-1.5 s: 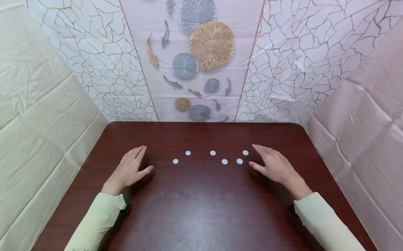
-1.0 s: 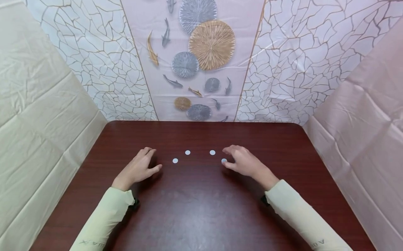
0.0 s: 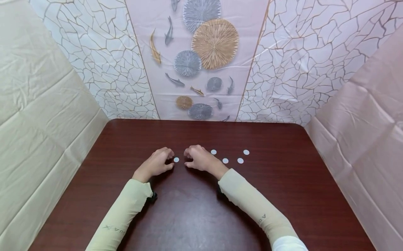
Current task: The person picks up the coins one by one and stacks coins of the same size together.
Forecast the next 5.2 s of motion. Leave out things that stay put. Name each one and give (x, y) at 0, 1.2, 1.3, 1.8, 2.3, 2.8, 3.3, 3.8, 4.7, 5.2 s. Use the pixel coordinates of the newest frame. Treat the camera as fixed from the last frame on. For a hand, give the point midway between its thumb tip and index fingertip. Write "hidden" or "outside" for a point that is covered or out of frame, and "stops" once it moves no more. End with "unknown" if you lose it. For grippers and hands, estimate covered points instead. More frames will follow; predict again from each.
small silver coin: (176, 160) (176, 160) (177, 160) (177, 161) (178, 166) (180, 172) stops
left hand: (178, 160) (179, 160) (179, 160) (180, 162) (181, 167) (183, 173) stops
right hand: (190, 159) (183, 160) (183, 160) (183, 162) (185, 168) (186, 173) (188, 176) (191, 165) (194, 152) (192, 152)

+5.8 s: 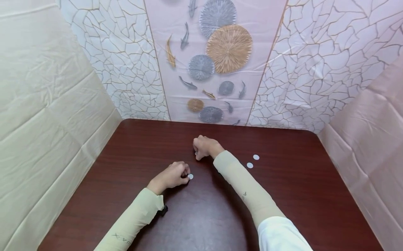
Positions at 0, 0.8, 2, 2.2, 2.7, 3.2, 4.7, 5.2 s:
small silver coin: (196, 153) (196, 154) (197, 163) (196, 166) (193, 173) (192, 175) stops
right hand: (202, 155) (200, 156) (203, 163) (202, 167) (199, 174) (198, 177) stops

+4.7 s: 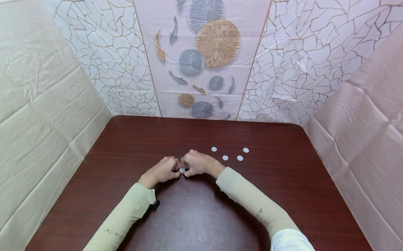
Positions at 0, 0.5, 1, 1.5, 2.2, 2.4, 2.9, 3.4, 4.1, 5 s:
right hand: (188, 171) (188, 171) (191, 168) (208, 158) (236, 153) (241, 155) (244, 158) (244, 158) (246, 159) (250, 161)

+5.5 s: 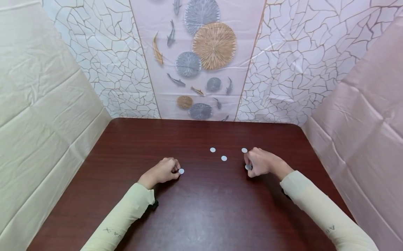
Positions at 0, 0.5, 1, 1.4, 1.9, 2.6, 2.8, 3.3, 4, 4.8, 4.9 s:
left hand: (183, 172) (183, 172) (183, 171) (184, 168) (197, 157) (217, 155) (220, 155) (225, 156) (226, 158) stops

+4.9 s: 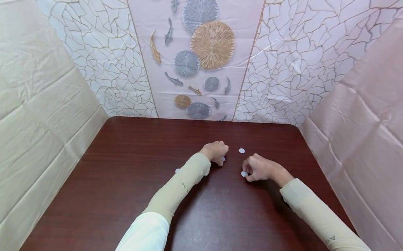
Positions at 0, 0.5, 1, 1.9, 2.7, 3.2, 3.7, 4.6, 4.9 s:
large silver coin: (222, 159) (223, 160) (224, 161) (231, 165) (238, 171) (241, 172) stops
left hand: (225, 159) (225, 160) (225, 161) (233, 165) (240, 172) (242, 173) stops

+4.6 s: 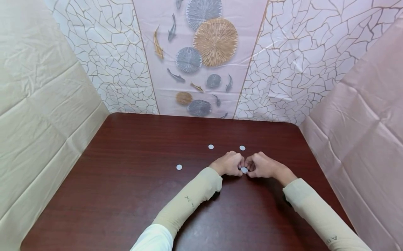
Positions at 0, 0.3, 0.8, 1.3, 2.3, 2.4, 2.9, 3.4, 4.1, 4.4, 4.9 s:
left hand: (245, 169) (245, 169) (245, 169) (244, 169) (215, 145) (214, 145) (213, 147) (215, 147) (216, 148) stops

